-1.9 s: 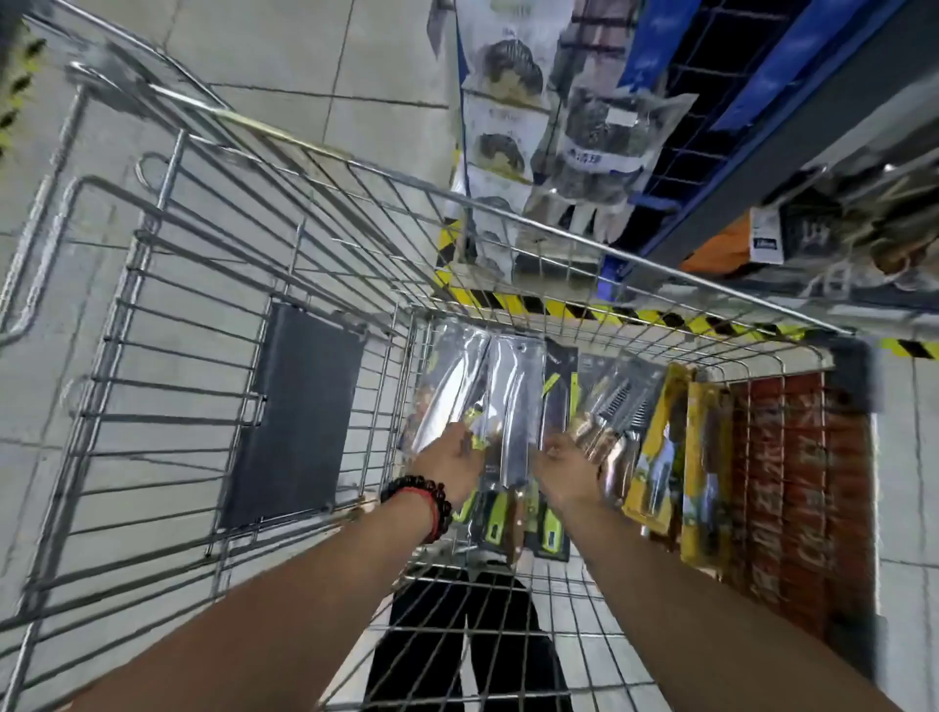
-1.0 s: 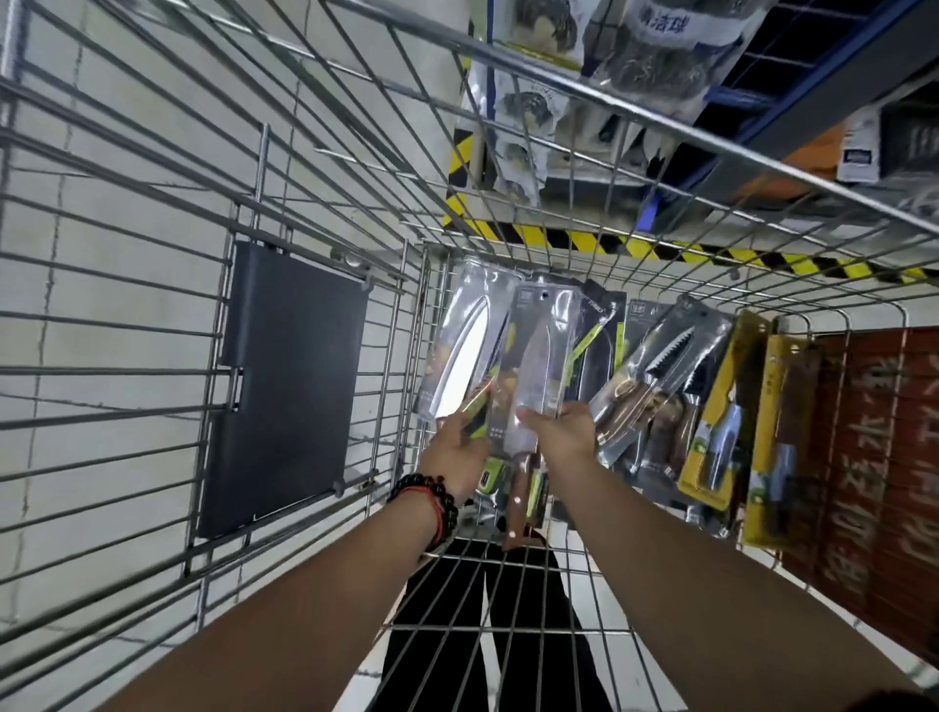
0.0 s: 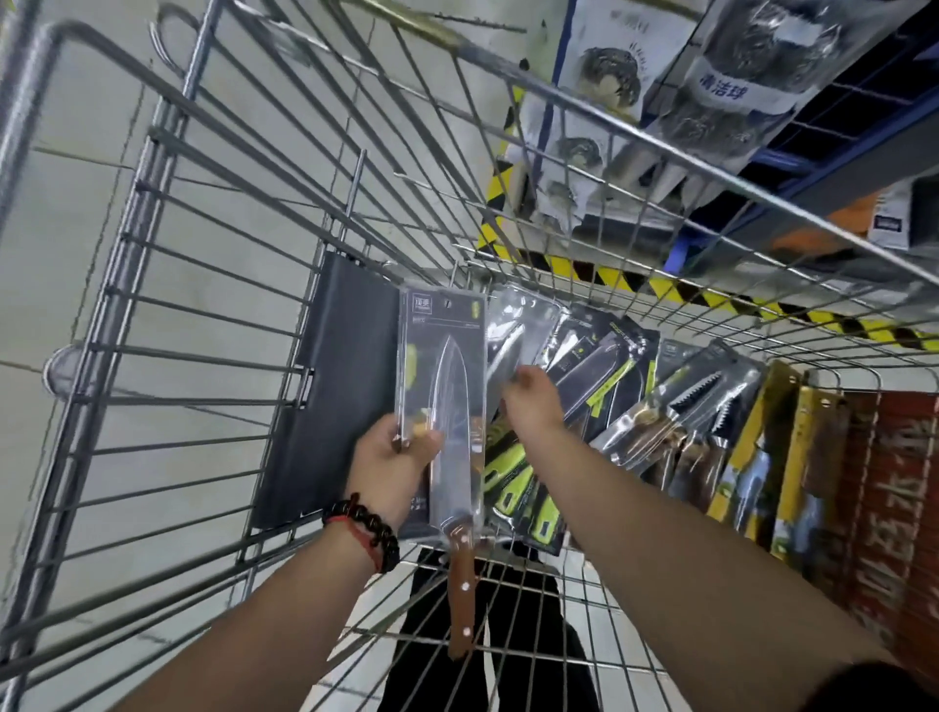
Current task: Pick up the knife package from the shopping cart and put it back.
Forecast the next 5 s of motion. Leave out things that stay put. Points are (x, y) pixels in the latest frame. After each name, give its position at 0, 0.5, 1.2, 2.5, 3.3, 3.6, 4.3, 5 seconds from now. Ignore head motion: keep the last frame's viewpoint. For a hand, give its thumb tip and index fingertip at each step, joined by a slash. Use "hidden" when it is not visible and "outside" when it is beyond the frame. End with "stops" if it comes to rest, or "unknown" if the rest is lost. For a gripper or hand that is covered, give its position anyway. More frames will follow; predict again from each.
large wooden-handled knife package: (445, 433) (443, 428) (435, 432) (469, 405) (535, 418) (468, 386) (485, 393) (471, 408)
large wooden-handled knife package: (506, 352) (514, 353) (501, 344) (599, 427) (550, 424) (483, 386) (495, 388) (499, 362)
green-handled knife package: (584, 389) (584, 389) (584, 389) (584, 389) (584, 389) (584, 389) (627, 426) (626, 442)
left hand: (441, 427)/(431, 426) (438, 426)/(436, 423) (431, 429)/(416, 434) (462, 393)/(451, 393) (524, 423)/(521, 407) (471, 387)/(459, 379) (474, 398)/(460, 390) (604, 460)/(583, 444)
right hand: (503, 384)/(506, 377) (529, 376)/(552, 360) (503, 362)/(523, 364) (611, 428)/(602, 429) (565, 405)/(560, 398) (530, 434)/(535, 404) (537, 487)/(534, 457) (615, 510)/(670, 446)

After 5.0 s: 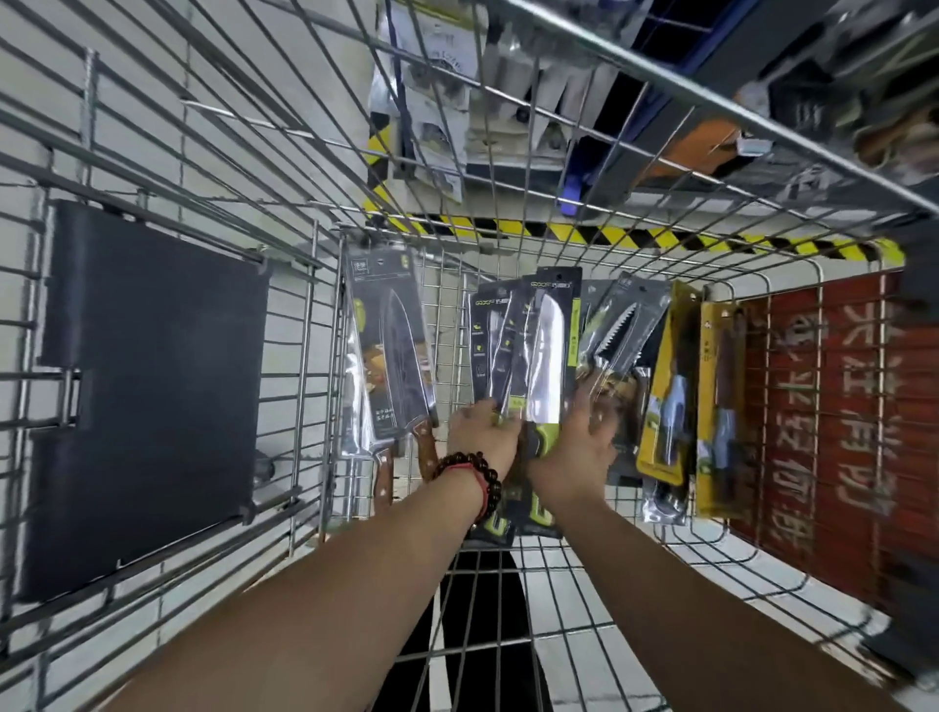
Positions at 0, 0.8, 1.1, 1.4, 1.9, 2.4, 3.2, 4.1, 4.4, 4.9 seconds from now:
green-handled knife package: (543, 389) (409, 392) (416, 393) (405, 391) (414, 402) (429, 408) (423, 423) (368, 391) (425, 393) (462, 409)
green-handled knife package: (509, 367) (511, 394) (484, 394) (484, 394) (523, 387) (528, 425) (438, 423) (378, 390) (432, 391) (468, 409)
green-handled knife package: (487, 352) (487, 352) (487, 352) (487, 352) (487, 352) (487, 352) (533, 418) (497, 389) (478, 403) (475, 405)
left hand: (518, 412)/(497, 399) (417, 387)/(364, 363) (421, 386)/(365, 360) (408, 385)/(354, 362) (422, 401)/(363, 380) (433, 391)/(385, 372) (439, 376)/(392, 369) (386, 382)/(380, 373) (455, 358)/(419, 353) (478, 352)/(425, 359)
right hand: (539, 462)/(583, 382) (482, 403)/(540, 372) (475, 431)/(524, 352) (480, 417)/(520, 386) (496, 383)/(561, 397) (524, 402)/(536, 396) (517, 403)/(522, 394) (482, 372)/(505, 367) (476, 370)/(495, 351) (490, 349)/(511, 327)

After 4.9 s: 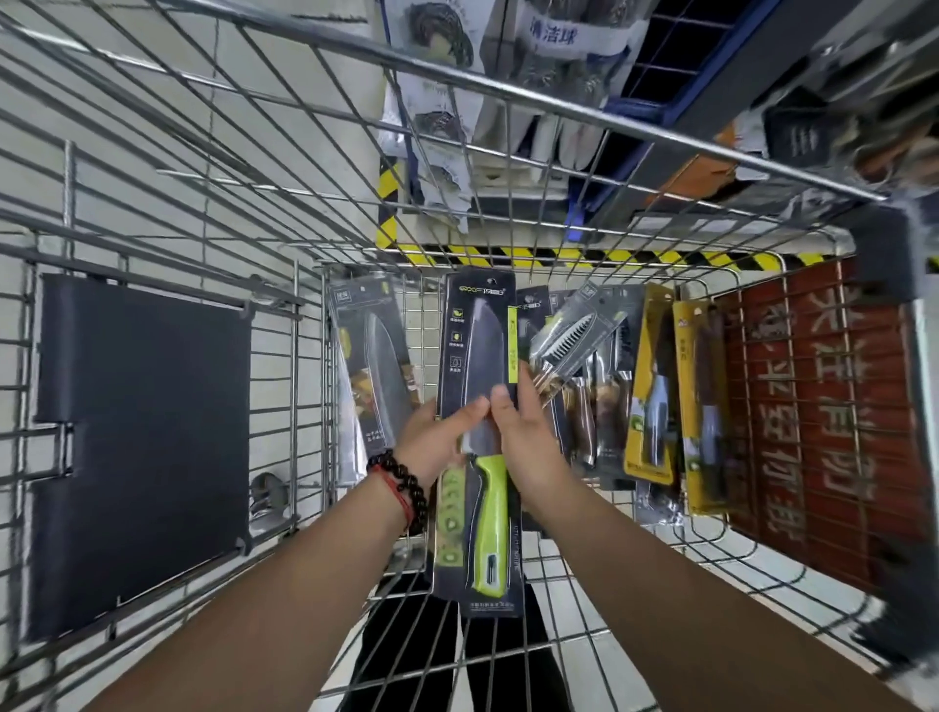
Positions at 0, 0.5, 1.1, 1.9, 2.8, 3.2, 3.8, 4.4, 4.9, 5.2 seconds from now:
green-handled knife package: (472, 437) (446, 448) (431, 456) (441, 463) (424, 449) (412, 428) (482, 420) (470, 412) (444, 405) (510, 382)
green-handled knife package: (477, 440) (450, 448) (435, 456) (445, 466) (434, 448) (421, 430) (485, 421) (471, 413) (439, 410) hidden
green-handled knife package: (481, 440) (455, 448) (439, 456) (452, 466) (443, 448) (428, 430) (489, 422) (471, 410) (434, 411) hidden
green-handled knife package: (534, 330) (532, 409) (509, 440) (593, 421) (451, 433) (434, 416) (491, 408) (470, 400) (439, 406) (432, 412)
yellow fruit knife package: (703, 407) (703, 407) (703, 407) (703, 407) (703, 407) (703, 407) (703, 407) (703, 407) (703, 407) (704, 376)
left hand: (484, 387)/(435, 391) (466, 409)/(447, 406) (448, 408)/(422, 404) (462, 414)/(415, 412) (454, 410)/(403, 389) (434, 393)/(385, 372) (500, 411)/(470, 389) (496, 408)/(446, 385) (433, 404)/(400, 348) (551, 404)/(548, 370)
right hand: (495, 384)/(516, 360) (526, 466)/(561, 456) (566, 465)/(573, 459) (566, 431)/(591, 431) (483, 412)/(486, 390) (476, 429)/(482, 400) (570, 464)/(559, 441) (469, 441)/(499, 427) (478, 425)/(485, 409) (677, 390)/(713, 386)

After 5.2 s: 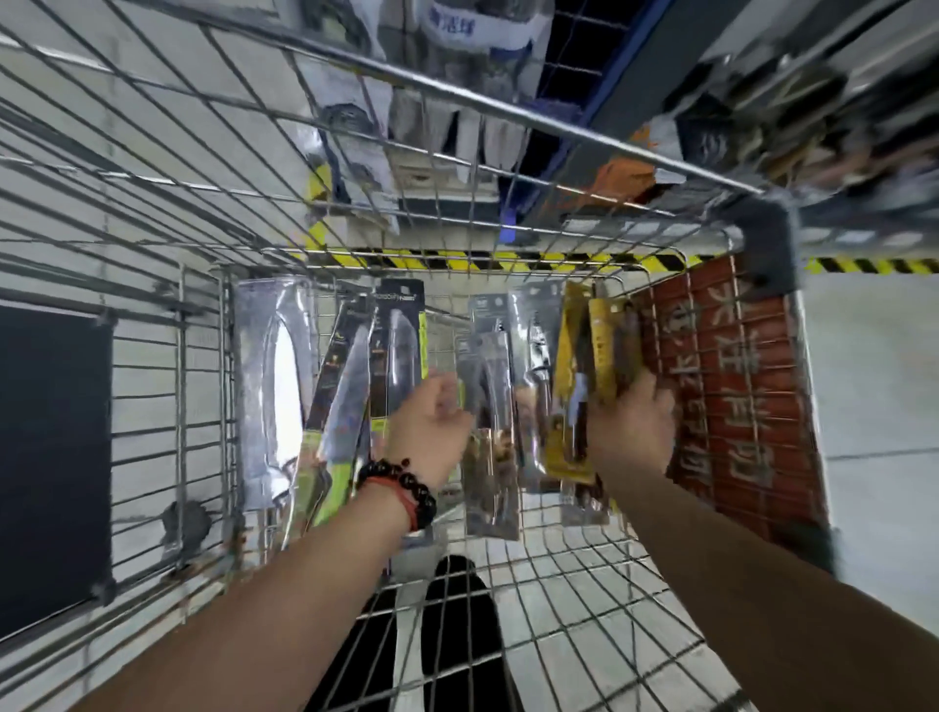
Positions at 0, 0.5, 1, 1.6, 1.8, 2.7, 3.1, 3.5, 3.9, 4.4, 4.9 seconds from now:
yellow fruit knife package: (572, 385) (581, 383) (481, 420) (491, 417) (483, 404) (481, 423) (486, 432) (482, 430) (499, 419) (456, 423) (457, 427)
yellow fruit knife package: hidden hidden (579, 379) (519, 401) (491, 398) (484, 418) (490, 429) (486, 426) (502, 412) (462, 420) (463, 423)
yellow fruit knife package: (619, 374) (628, 377) (619, 373) (619, 373) (619, 373) (611, 383) (608, 379) (626, 377) (498, 388) (470, 410) (473, 417)
left hand: (465, 409)/(464, 374) (592, 396)/(569, 378) (510, 352)/(479, 365) (505, 345)/(490, 350) (511, 378)/(485, 359) (504, 395)/(448, 369) (515, 406)/(478, 378) (518, 398)/(466, 372) (502, 388)/(509, 380) (474, 391)/(461, 377) (474, 392)/(450, 375)
right hand: (596, 389)/(631, 384) (627, 410)/(632, 364) (564, 416)/(586, 405) (514, 453)/(528, 401) (487, 485)/(476, 458) (595, 433)/(600, 382) (616, 440)/(612, 402) (617, 424)/(614, 423) (508, 461)/(520, 464) (555, 397)/(543, 375) (596, 432)/(610, 402)

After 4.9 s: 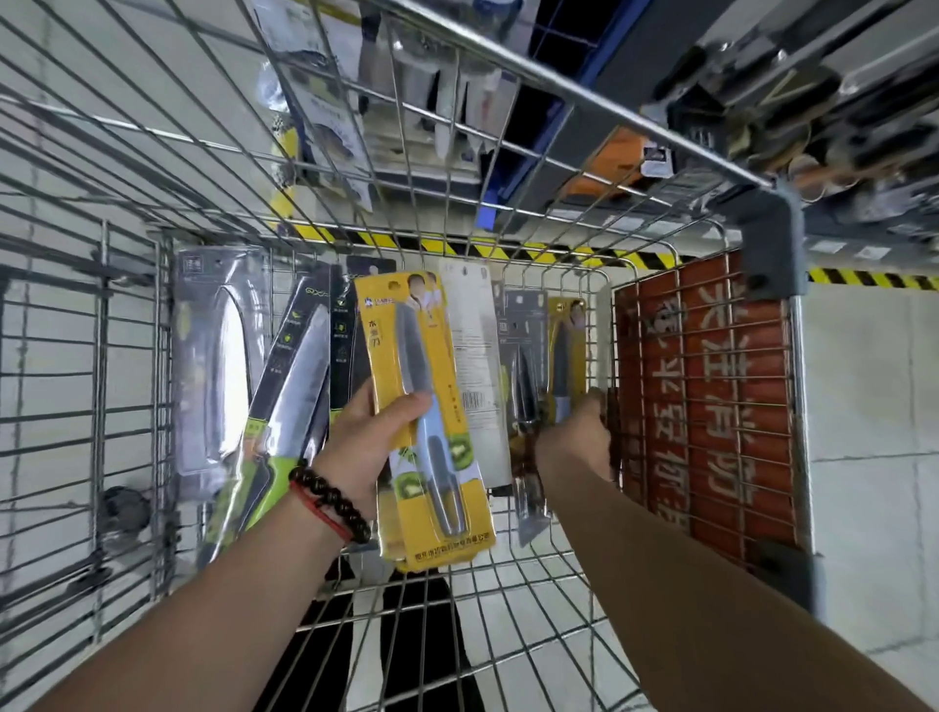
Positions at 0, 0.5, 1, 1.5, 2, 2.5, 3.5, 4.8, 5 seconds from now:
yellow fruit knife package: (414, 426) (394, 443) (420, 452) (463, 471) (488, 488) (405, 513) (402, 416) (418, 366) (418, 366)
yellow fruit knife package: (420, 423) (417, 433) (432, 437) (447, 440) (471, 440) (423, 446) (428, 412) hidden hidden
yellow fruit knife package: (427, 418) (423, 430) (437, 435) (458, 441) (480, 447) (427, 445) (428, 408) hidden hidden
yellow fruit knife package: (566, 367) (566, 367) (559, 380) (592, 398) (573, 451) (438, 458) (407, 398) hidden hidden
small serrated knife package: (477, 374) (477, 374) (477, 374) (477, 374) (477, 374) (477, 374) (558, 357) (455, 411) (417, 399)
small serrated knife package: hidden hidden hidden hidden hidden hidden hidden (503, 409) (486, 418)
small serrated knife package: (610, 374) (604, 361) (605, 361) (626, 349) (620, 355) (610, 365) stops
left hand: (433, 388)/(408, 368) (436, 402)/(407, 370) (445, 417)/(427, 396) (459, 406)/(449, 385) (499, 407)/(469, 365) (406, 365)/(425, 381) (456, 388)/(436, 373) (455, 384)/(446, 383) (417, 383)/(402, 371)
right hand: (565, 434)/(581, 402) (575, 424)/(586, 395) (566, 432)/(564, 414) (575, 410)/(593, 393) (512, 453)/(535, 395) (431, 446)/(454, 438) (490, 442)/(489, 392) (521, 435)/(521, 440) (474, 437)/(526, 413)

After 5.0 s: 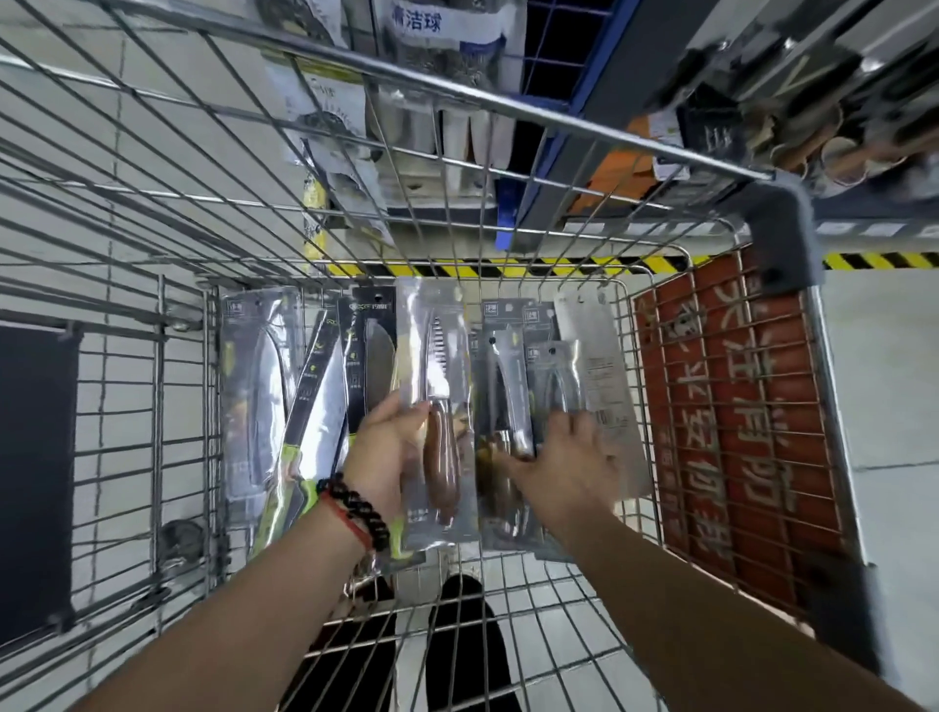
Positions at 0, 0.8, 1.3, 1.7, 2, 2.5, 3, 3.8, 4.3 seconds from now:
small serrated knife package: (437, 418) (467, 427) (454, 428) (480, 436) (460, 438) (472, 433) (450, 439) (462, 439) (482, 431)
small serrated knife package: (508, 433) (481, 441) (463, 436) (488, 444) (466, 442) (478, 437) (460, 439) (472, 442) (490, 431)
small serrated knife package: (558, 426) (559, 447) (580, 441) (546, 427) (534, 431) (505, 439) (475, 446) (480, 444) (495, 433)
small serrated knife package: (602, 389) (602, 389) (602, 389) (602, 389) (602, 389) (602, 389) (593, 374) (524, 417) (425, 432)
left hand: (433, 402)/(421, 392) (493, 386)/(434, 380) (472, 385)/(424, 382) (471, 370)/(456, 384) (467, 384)/(429, 391) (490, 363)/(463, 377) (466, 398)/(443, 395) (470, 375)/(449, 362) (447, 396)/(439, 389)
right hand: (496, 453)/(548, 427) (555, 415)/(554, 406) (568, 439)/(590, 431) (553, 411)/(545, 392) (549, 413)/(533, 406) (527, 407)/(533, 406) (559, 425)/(605, 378) (559, 443)/(537, 440) (526, 415)/(513, 418)

